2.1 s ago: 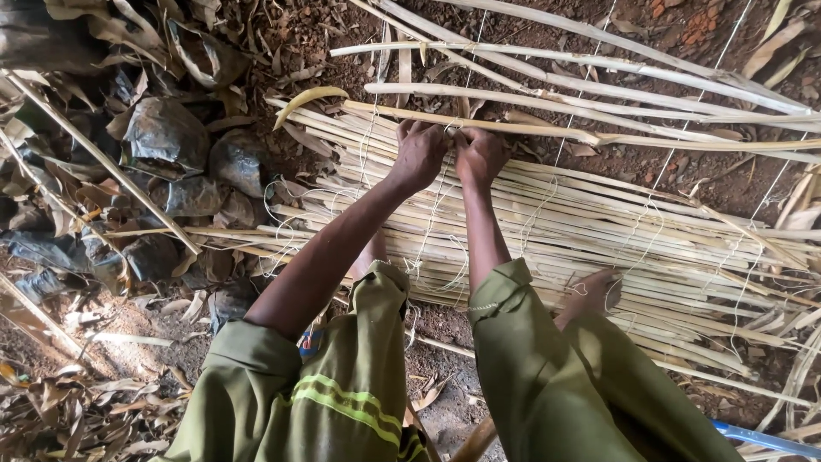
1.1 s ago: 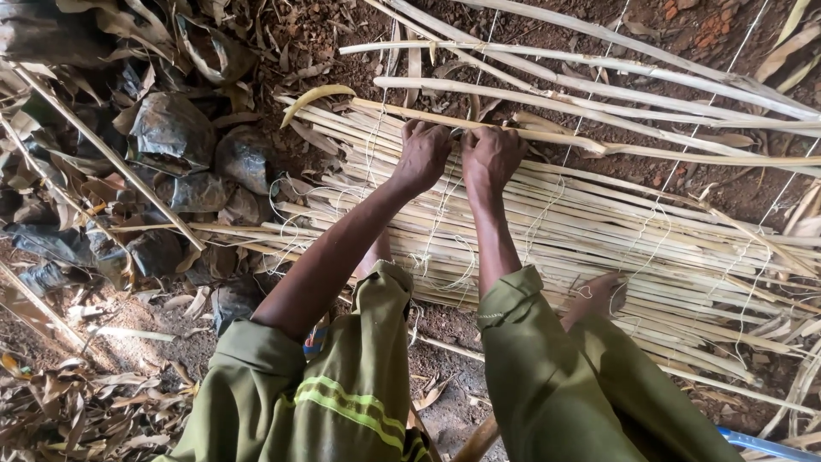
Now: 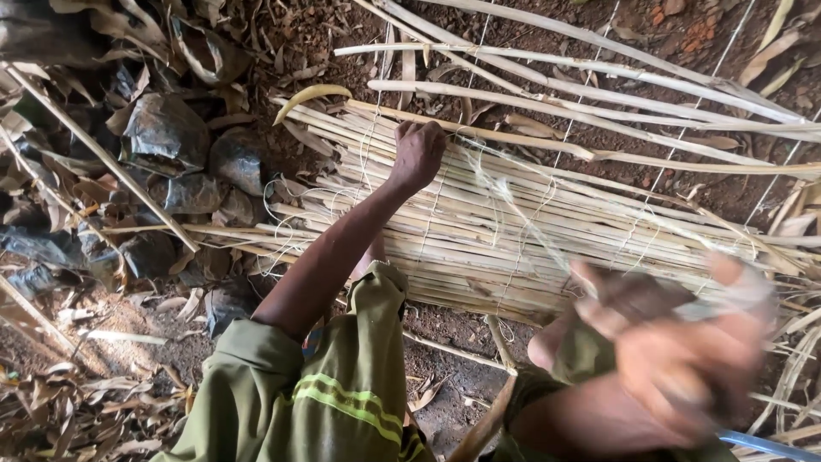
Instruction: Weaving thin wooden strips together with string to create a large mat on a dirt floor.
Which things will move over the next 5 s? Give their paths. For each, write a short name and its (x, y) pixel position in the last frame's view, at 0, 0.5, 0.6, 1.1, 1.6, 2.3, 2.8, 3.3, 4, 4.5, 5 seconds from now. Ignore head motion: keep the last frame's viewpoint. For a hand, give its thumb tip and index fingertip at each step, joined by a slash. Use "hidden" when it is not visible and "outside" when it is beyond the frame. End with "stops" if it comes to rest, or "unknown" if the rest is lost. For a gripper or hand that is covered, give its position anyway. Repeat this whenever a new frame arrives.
pale binding string: (529, 225) (566, 208) (572, 205) (520, 177) (519, 176) (505, 123) (520, 233) (423, 246) (433, 228) (429, 234) (433, 238)
left hand: (436, 136)/(438, 148) (447, 138)/(442, 138) (448, 134)/(444, 133) (444, 136)/(442, 137) (445, 137)/(440, 137) (441, 137)/(441, 140) (442, 132)/(439, 135) (441, 140)/(438, 140) (444, 142)/(446, 139) (451, 143)/(448, 147) (450, 146)/(444, 149)

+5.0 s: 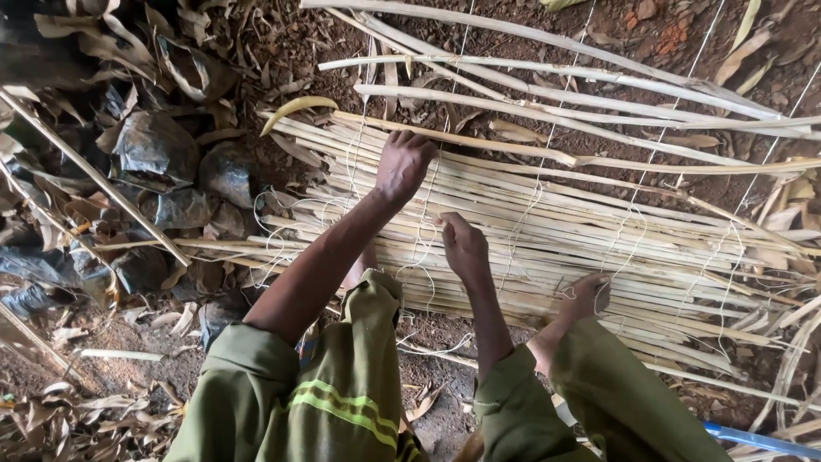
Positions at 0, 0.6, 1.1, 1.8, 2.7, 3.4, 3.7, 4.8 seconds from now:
pale binding string: (425, 244) (446, 192) (431, 174) (428, 176) (433, 187) (466, 122) (509, 111) (533, 143)
left hand: (438, 153)/(433, 156) (446, 153)/(442, 146) (440, 131)/(442, 136) (438, 134)/(439, 137) (438, 137)/(439, 138) (430, 133)/(432, 135) (425, 126)/(425, 141) (428, 125)/(424, 145)
right hand: (446, 226)/(436, 217) (470, 147)/(459, 143) (449, 124)/(445, 117) (449, 121)/(447, 118) (456, 124)/(455, 125) (509, 133)/(502, 115) (534, 180)/(560, 94) (737, 232)/(749, 205)

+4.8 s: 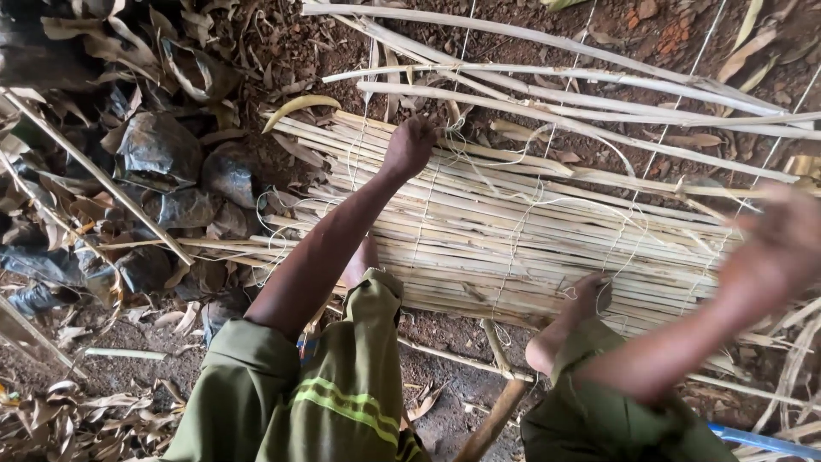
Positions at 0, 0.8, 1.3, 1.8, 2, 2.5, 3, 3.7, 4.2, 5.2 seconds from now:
pale binding string: (539, 144) (545, 113) (549, 117) (544, 115) (545, 115) (515, 128) (494, 123) (477, 146) (454, 123) (444, 203)
left hand: (433, 126)/(429, 145) (442, 125)/(443, 133) (438, 129)/(437, 136) (438, 130)/(438, 137) (438, 130)/(439, 136) (435, 130)/(438, 135) (435, 129)/(435, 135) (441, 129)/(442, 136) (450, 127)/(443, 141) (445, 116)/(441, 136)
right hand: (746, 233)/(759, 206) (474, 158)/(478, 148) (497, 155)/(505, 140) (481, 160)/(495, 145) (468, 157)/(471, 153) (451, 152)/(442, 148) (479, 142)/(467, 137) (519, 179)/(508, 175) (465, 156)/(460, 157) (420, 303)/(430, 304)

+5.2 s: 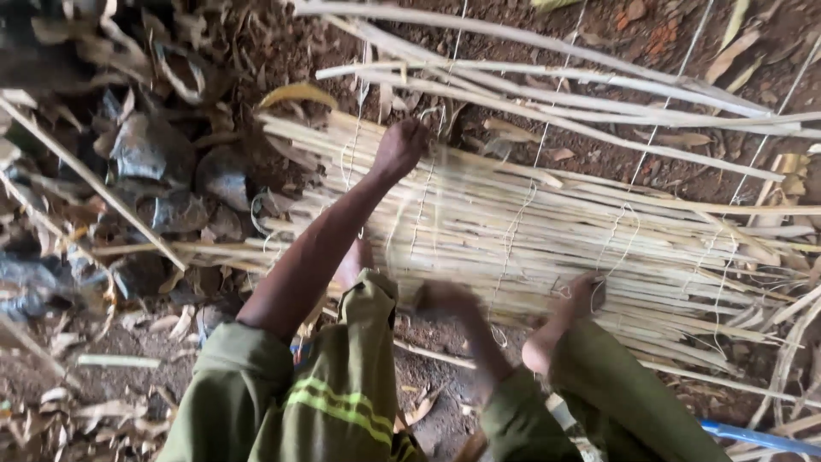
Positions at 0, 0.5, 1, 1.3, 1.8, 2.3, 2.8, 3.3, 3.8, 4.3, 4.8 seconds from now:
pale binding string: (436, 205) (447, 219) (431, 191) (422, 214) (461, 158) (451, 202) (430, 206) (429, 215) (429, 214) (452, 239) (452, 239)
left hand: (436, 120)/(433, 139) (436, 128)/(432, 143) (435, 126)/(432, 142) (436, 129)/(436, 146) (438, 139)/(430, 148) (437, 135)/(433, 142) (432, 146)/(439, 143) (432, 143)/(435, 143) (432, 143)/(436, 141) (442, 117)/(441, 122) (341, 105)/(336, 125)
right hand: (414, 305)/(424, 306) (449, 183)/(455, 182) (430, 215)/(430, 216) (411, 300)/(417, 288) (446, 153)/(483, 130) (449, 149)/(447, 147) (442, 201)/(428, 192) (440, 219)/(431, 212) (436, 226)/(430, 218) (454, 202)/(472, 177) (543, 66)/(553, 42)

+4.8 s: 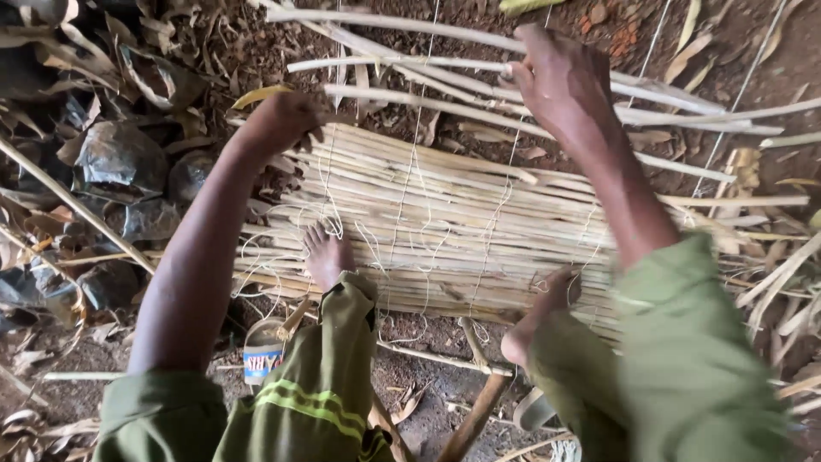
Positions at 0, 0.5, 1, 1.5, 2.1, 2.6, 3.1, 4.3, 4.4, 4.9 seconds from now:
pale binding string: (494, 221) (494, 221) (494, 221) (494, 221) (494, 221) (494, 221) (494, 221) (494, 221) (494, 221) (507, 197)
left hand: (323, 112)/(318, 132) (374, 136)/(377, 140) (483, 174)/(490, 161) (486, 166)/(491, 159) (487, 165)/(493, 160) (485, 164)/(490, 159) (494, 163)/(497, 161) (484, 181)/(493, 184) (488, 181)/(496, 183) (487, 178)/(502, 173)
right hand: (517, 71)/(525, 47) (581, 209)/(585, 199) (558, 182)/(560, 182) (566, 176)/(564, 174) (542, 179)/(548, 169) (546, 175)/(557, 168) (569, 183)/(579, 177) (566, 182)/(579, 187) (543, 188)/(553, 193) (504, 196)/(506, 194)

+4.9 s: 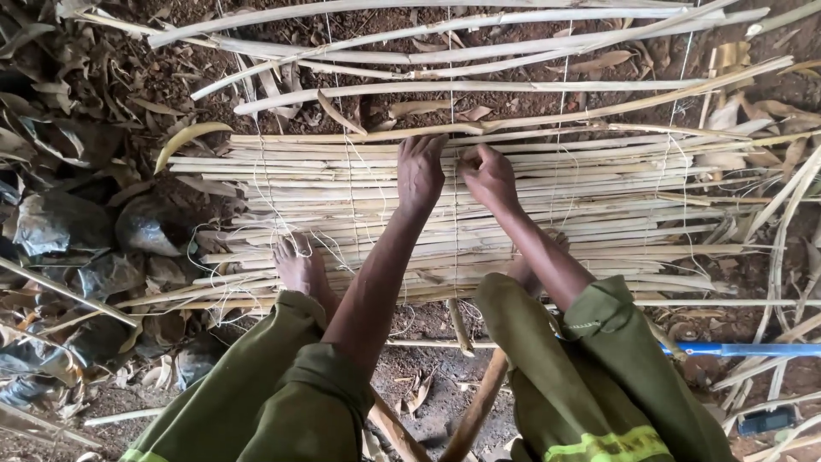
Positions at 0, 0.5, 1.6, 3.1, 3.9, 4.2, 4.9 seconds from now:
pale binding string: (455, 164) (459, 165) (455, 141) (454, 137) (455, 133) (457, 134) (470, 150)
left hand: (434, 148)/(449, 138) (446, 143)/(450, 140) (447, 134)/(446, 139) (454, 139)/(450, 143) stops
right hand: (455, 162)/(459, 160) (472, 180)/(464, 172) (466, 138)/(468, 137) (457, 149)/(453, 136) (454, 137)/(460, 147) (457, 137)/(458, 141) (479, 158)/(474, 166)

